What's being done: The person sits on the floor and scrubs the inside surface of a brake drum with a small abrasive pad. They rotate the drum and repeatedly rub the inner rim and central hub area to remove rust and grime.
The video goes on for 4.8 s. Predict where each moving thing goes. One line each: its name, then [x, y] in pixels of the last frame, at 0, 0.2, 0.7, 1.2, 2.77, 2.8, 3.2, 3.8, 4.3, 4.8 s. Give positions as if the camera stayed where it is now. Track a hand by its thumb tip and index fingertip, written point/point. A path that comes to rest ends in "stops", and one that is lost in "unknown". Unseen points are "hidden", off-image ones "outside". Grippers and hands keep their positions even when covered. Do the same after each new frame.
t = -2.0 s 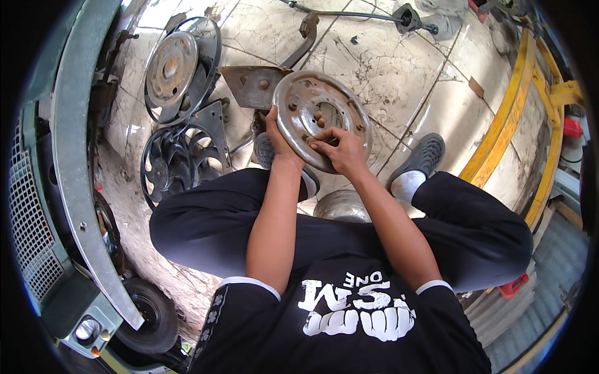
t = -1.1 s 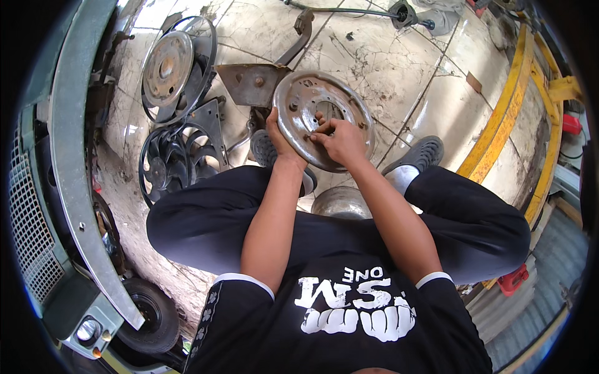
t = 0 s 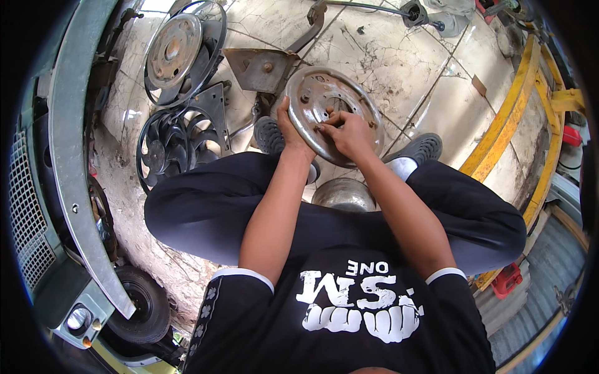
rusty round metal brake drum plate: [334, 115] [333, 117] [332, 118] [335, 106] [350, 103] [351, 103] [353, 102] [353, 102] [350, 99] [358, 103]
brown sandpaper piece: [321, 127] [321, 129] [326, 140] [322, 114] [389, 119] [388, 118] [393, 120] [390, 117] [379, 103] [397, 107]
left hand: [285, 98]/[314, 92] [284, 100]/[314, 93] [283, 103]/[314, 96] [287, 81]/[312, 77] [323, 72]/[346, 77] [325, 70]/[348, 76] [329, 69]/[352, 78] [329, 69]/[351, 77] [326, 69]/[347, 77] [345, 72]/[360, 88]
right hand: [318, 127]/[326, 124] [321, 132]/[329, 132] [323, 140]/[331, 138] [320, 115]/[330, 113] [399, 103]/[398, 96] [398, 103]/[398, 96] [399, 97]/[397, 95] [405, 93]/[394, 96] [386, 104]/[387, 86] [401, 100]/[402, 96]

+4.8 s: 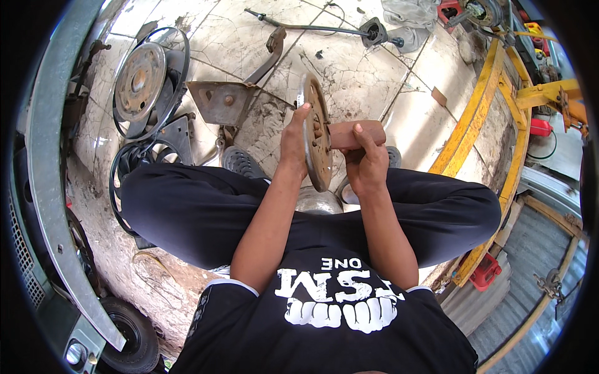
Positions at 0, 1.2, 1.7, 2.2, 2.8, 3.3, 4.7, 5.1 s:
rusty round metal brake drum plate: [316, 132] [312, 130] [311, 129] [311, 130] [300, 129] [291, 135] [293, 140] [296, 138]
brown sandpaper piece: [354, 135] [354, 135] [351, 130] [343, 137] [324, 143] [293, 155] [286, 155] [288, 148]
left hand: [303, 104]/[318, 116] [290, 102]/[312, 110] [291, 100]/[313, 110] [287, 100]/[310, 108] [268, 98]/[295, 103] [248, 116]/[280, 115] [248, 130]/[276, 120] [252, 126]/[279, 116]
right hand: [357, 128]/[359, 122] [349, 126]/[356, 119] [351, 125]/[357, 117] [355, 123]/[349, 128] [313, 145]/[316, 139] [285, 160]/[292, 153] [280, 159]/[289, 156] [283, 153]/[290, 148]

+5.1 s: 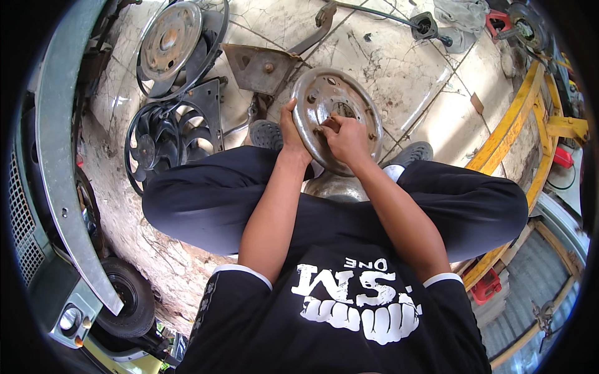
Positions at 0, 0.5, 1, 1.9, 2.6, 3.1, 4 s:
brown sandpaper piece: [327, 127] [327, 138] [332, 144] [331, 134] [333, 132] [329, 127] [334, 132]
left hand: [292, 99]/[322, 93] [294, 103]/[324, 99] [295, 104]/[328, 101] stops
right hand: [321, 132]/[328, 128] [324, 140]/[332, 133] [328, 143]/[335, 138] [326, 138]/[332, 132] [326, 135]/[332, 128] [325, 131]/[328, 125] [328, 141]/[333, 133]

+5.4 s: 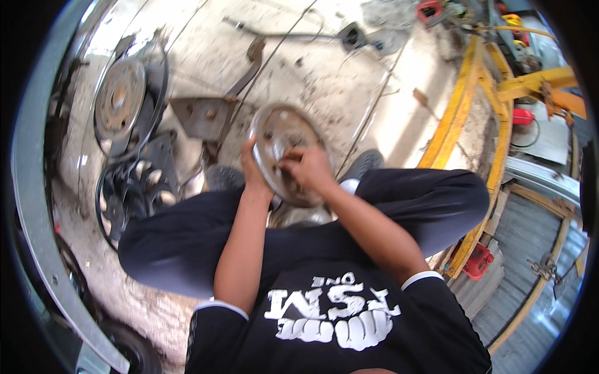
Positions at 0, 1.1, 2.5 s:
rusty round metal brake drum plate: [291, 153] [307, 149] [300, 150]
brown sandpaper piece: [287, 162] [299, 167] [296, 169]
left hand: [249, 136]/[276, 131] [276, 127]/[299, 132] [270, 128]/[296, 133]
right hand: [280, 165]/[284, 159] [292, 173]/[294, 165] [288, 176]/[292, 168]

